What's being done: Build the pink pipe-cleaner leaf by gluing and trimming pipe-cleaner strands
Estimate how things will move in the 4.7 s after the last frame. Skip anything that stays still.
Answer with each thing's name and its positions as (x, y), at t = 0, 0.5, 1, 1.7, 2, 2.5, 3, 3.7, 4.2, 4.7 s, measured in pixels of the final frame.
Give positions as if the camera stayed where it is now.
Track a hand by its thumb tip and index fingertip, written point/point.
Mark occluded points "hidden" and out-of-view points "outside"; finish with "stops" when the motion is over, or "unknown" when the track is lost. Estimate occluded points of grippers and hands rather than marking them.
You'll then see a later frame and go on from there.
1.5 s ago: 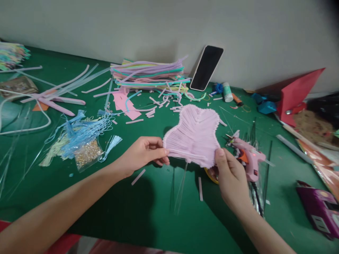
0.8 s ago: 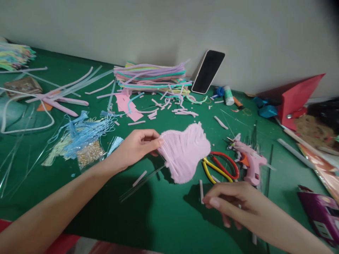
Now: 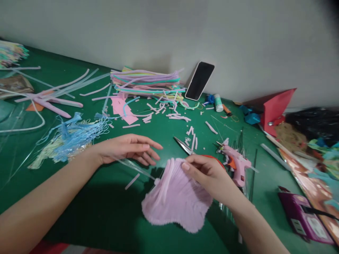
pink pipe-cleaner leaf: (177, 198) (163, 161) (155, 177) (152, 166) (154, 158) (162, 160) (159, 159) (165, 163) (163, 165) (158, 161)
scissors with red and yellow handles: (193, 154) (193, 154) (193, 154) (198, 158) (197, 157) (197, 156) (195, 156) (194, 154) (192, 156) (197, 156)
left hand: (153, 147)/(162, 149) (159, 140)/(162, 142) (166, 156)/(166, 156) (161, 146)/(159, 146) (155, 140)/(155, 139) (160, 149)/(162, 136) (158, 150)/(162, 138) (161, 154)/(167, 137) (160, 154)/(166, 139) (157, 151)/(161, 143)
right hand: (182, 164)/(184, 174) (190, 161)/(189, 164) (183, 164)/(182, 165) (202, 167)/(203, 157) (208, 171)/(203, 156) (194, 163)/(203, 149) (199, 166)/(202, 153) (198, 163)/(198, 152) (196, 162)/(198, 161) (200, 166)/(206, 165)

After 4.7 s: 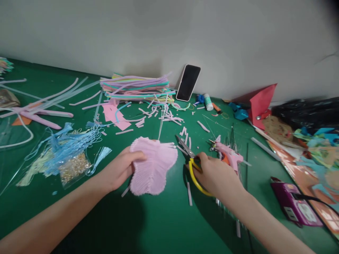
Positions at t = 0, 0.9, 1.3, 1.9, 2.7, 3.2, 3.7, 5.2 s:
pink pipe-cleaner leaf: (152, 165) (154, 171) (151, 171) (153, 172) (155, 170) (153, 167) (154, 170) (150, 173)
pink hot glue gun: (230, 155) (230, 155) (230, 155) (230, 155) (230, 155) (235, 156) (260, 147) (232, 164)
left hand: (151, 156)/(155, 147) (159, 158)/(159, 154) (157, 157)/(157, 153) (158, 156)/(157, 153) (157, 155)/(157, 151) (155, 153)/(154, 148) (157, 155)/(156, 151) (152, 154)/(150, 150)
right hand: (195, 166)/(201, 165) (185, 154)/(179, 158) (186, 150)/(179, 156) (181, 150)/(180, 157) (185, 150)/(184, 159) (223, 153)/(236, 163) (246, 158)/(264, 156) (215, 165)/(224, 178)

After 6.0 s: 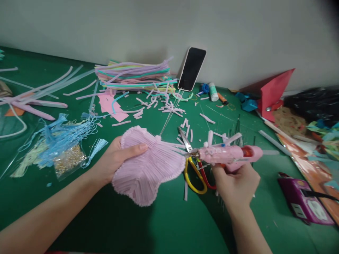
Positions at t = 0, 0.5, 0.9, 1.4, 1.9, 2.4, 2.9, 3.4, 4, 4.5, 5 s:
pink pipe-cleaner leaf: (146, 165) (144, 166) (147, 164) (152, 177) (150, 174) (149, 172) stops
pink hot glue gun: (229, 155) (226, 153) (221, 149) (218, 147) (231, 152) (224, 155) (224, 154) (224, 154) (224, 154) (222, 147) (222, 147)
left hand: (148, 147)/(147, 145) (146, 141)/(147, 130) (148, 144)/(154, 134) (153, 153)/(163, 143) (149, 150)/(158, 137) (149, 149)/(158, 135) (150, 149)/(158, 135) (149, 150)/(159, 136) (148, 149)/(159, 136) (146, 148)/(158, 135) (144, 147)/(154, 132)
right hand: (217, 161)/(227, 176) (213, 161)/(222, 171) (203, 155)/(199, 163) (201, 153)/(193, 156) (218, 161)/(224, 165) (219, 164)/(229, 172) (219, 164)/(228, 172) (218, 164)/(228, 172) (217, 162)/(226, 168) (216, 153)/(218, 149) (187, 172)/(187, 164)

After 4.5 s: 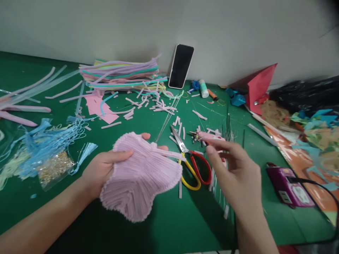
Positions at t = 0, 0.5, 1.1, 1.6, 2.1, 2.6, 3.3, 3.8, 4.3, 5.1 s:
pink pipe-cleaner leaf: (139, 176) (137, 174) (156, 194) (149, 197) (146, 196) (150, 201) (149, 201) (149, 202) stops
left hand: (135, 151)/(148, 136) (132, 149)/(144, 133) (147, 175)/(156, 161) (157, 175)/(151, 176) (157, 173)/(151, 174) (158, 175)/(152, 179) stops
right hand: (206, 150)/(208, 145) (177, 172)/(177, 163) (174, 172)/(176, 166) (165, 169)/(163, 162) (169, 182)/(158, 164) (165, 164)/(161, 166) (158, 172)/(160, 174) (166, 165)/(163, 164) (163, 171)/(164, 173) (166, 169)/(167, 174)

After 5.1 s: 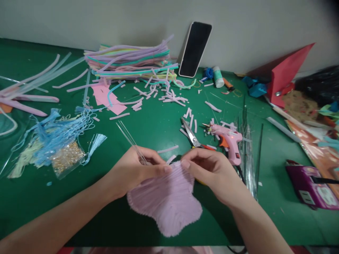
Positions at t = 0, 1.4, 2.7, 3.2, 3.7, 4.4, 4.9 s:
pink pipe-cleaner leaf: (166, 197) (148, 108) (153, 128) (149, 125) (151, 126) (149, 126) (153, 127)
left hand: (175, 170)/(167, 174) (133, 122)/(137, 112) (155, 137)/(153, 130) (151, 132)/(148, 125) (150, 132)/(149, 125) (149, 131)/(148, 123) (151, 136)/(152, 121)
right hand: (181, 163)/(181, 169) (186, 111)/(172, 122) (177, 154)/(175, 153) (177, 155)/(178, 153) (181, 150)/(181, 153) (184, 145)/(178, 154) (172, 149)/(170, 152)

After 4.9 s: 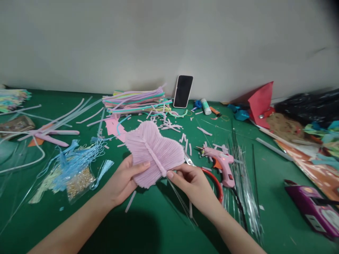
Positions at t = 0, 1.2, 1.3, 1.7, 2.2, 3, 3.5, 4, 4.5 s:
pink pipe-cleaner leaf: (153, 154) (151, 193) (150, 190) (150, 201) (148, 191) (148, 199) (140, 212) stops
left hand: (151, 161)/(152, 148) (155, 183)/(160, 170) (155, 181)/(159, 169) (155, 189)/(162, 175) (155, 179)/(159, 164) (151, 183)/(160, 176) (156, 192)/(153, 193) (157, 197)/(154, 200) (155, 192)/(153, 196)
right hand: (167, 172)/(167, 175) (184, 185)/(179, 182) (184, 189)/(181, 191) (184, 178)/(181, 186) (210, 168)/(212, 178) (182, 181)/(180, 188) (172, 186)/(172, 191) (167, 195)/(173, 196) (201, 167)/(209, 183)

